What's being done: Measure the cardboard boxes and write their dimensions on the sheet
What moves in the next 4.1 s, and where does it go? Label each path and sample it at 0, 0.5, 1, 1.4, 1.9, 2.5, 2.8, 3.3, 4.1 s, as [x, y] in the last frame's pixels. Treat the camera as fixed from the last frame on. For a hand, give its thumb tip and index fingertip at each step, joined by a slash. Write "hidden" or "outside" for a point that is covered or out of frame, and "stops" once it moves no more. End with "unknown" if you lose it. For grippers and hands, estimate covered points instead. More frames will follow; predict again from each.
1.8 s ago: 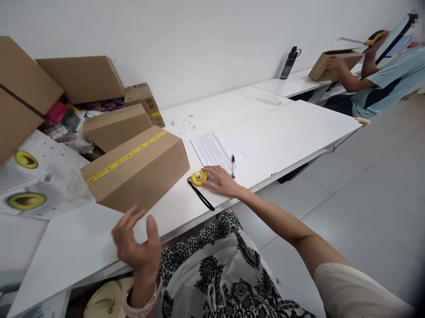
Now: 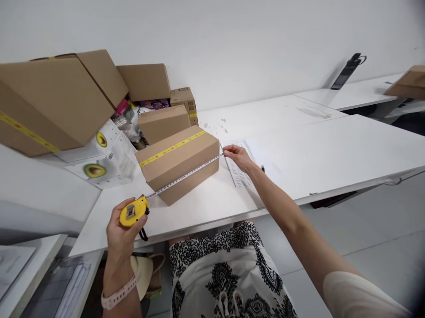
cardboard box with yellow tape: [179, 163] [177, 160] [196, 163] [196, 164] [197, 165] [197, 165] [197, 165] [197, 165] [194, 168]
yellow tape measure: [133, 212] [140, 198] [138, 173] [140, 168] [132, 172] [137, 171] [141, 170] [142, 177] [250, 221]
left hand: [148, 213]/[134, 201] [147, 200]/[139, 191] [142, 164]/[145, 167] [146, 158]/[149, 163] [138, 164]/[143, 170] [142, 162]/[145, 167] [146, 160]/[148, 165] [153, 171]/[155, 167] [253, 206]/[255, 197]
right hand: [224, 153]/[224, 150] [215, 151]/[217, 154] [225, 140]/[233, 147] [217, 140]/[222, 141] [217, 140]/[222, 141] [218, 140]/[222, 142] [218, 141]/[226, 146] [220, 133]/[226, 138] [195, 136]/[199, 134]

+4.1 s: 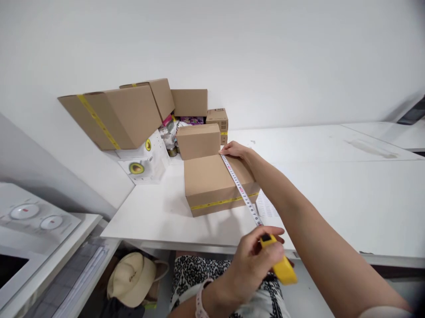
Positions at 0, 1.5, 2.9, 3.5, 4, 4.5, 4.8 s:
cardboard box with yellow tape: [219, 184] [230, 198] [230, 198] [230, 198] [227, 196] [213, 168] [212, 166]
yellow tape measure: [279, 261] [253, 257] [266, 256] [216, 288] [174, 231] [198, 218] [204, 184]
left hand: [283, 244]/[284, 234] [245, 236]/[233, 215] [262, 234]/[256, 217] [217, 294]/[215, 259] [172, 226]/[176, 207] [197, 201]/[207, 201] [206, 169]/[209, 174]
right hand: [227, 155]/[230, 154] [227, 159]/[233, 162] [229, 166]/[235, 166] [296, 199]/[288, 196] [265, 207]/[265, 192] [241, 159]/[244, 159] [235, 152]/[241, 148]

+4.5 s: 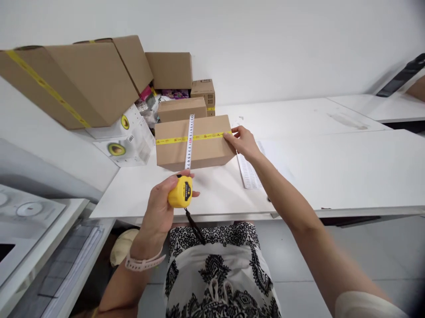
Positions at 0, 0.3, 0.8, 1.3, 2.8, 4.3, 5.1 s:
yellow tape measure: [181, 192] [187, 161] [184, 154] [183, 157] [197, 177] [242, 162] [242, 162]
black and clear pen: [269, 197] [269, 197] [269, 197] [269, 197] [269, 197] [318, 186] [309, 180]
left hand: [178, 176]/[190, 176] [187, 144]/[191, 150] [186, 137]/[187, 143] [184, 140]/[188, 145] [206, 164]/[207, 160] [274, 181]/[277, 169] [271, 184]/[273, 170]
right hand: [225, 134]/[229, 134] [221, 128]/[227, 123] [203, 118]/[196, 113] [204, 121]/[196, 119] [220, 102]/[220, 99] [317, 174]/[301, 177] [284, 178]/[290, 183]

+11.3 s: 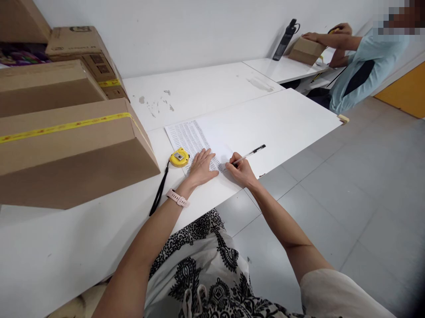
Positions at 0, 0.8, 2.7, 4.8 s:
yellow tape measure: [179, 158] [179, 158] [179, 158] [220, 226]
black and clear pen: [246, 155] [246, 155] [198, 152] [198, 152]
right hand: [226, 165]/[232, 166] [227, 165]/[232, 166] [219, 157]/[221, 144] [254, 234]/[233, 190]

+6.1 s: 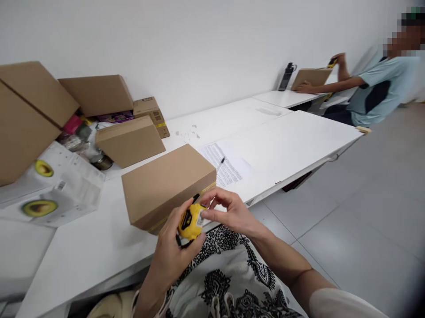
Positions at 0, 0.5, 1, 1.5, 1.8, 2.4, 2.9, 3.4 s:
yellow tape measure: [191, 223] [189, 220] [191, 234] [186, 238] [94, 243] [80, 221] [80, 212] [81, 212]
left hand: [198, 231]/[191, 201] [202, 228]/[193, 202] [184, 226]/[203, 214] [196, 235]/[196, 220] [122, 236]/[114, 224] [102, 220]/[100, 210] [101, 213]/[102, 205] [101, 213]/[104, 206]
right hand: [201, 218]/[199, 203] [205, 205]/[201, 203] [205, 212]/[198, 212] [204, 219]/[209, 213] [223, 153]/[228, 152] [198, 157]/[200, 156] [196, 160]/[198, 159] [196, 160]/[198, 159]

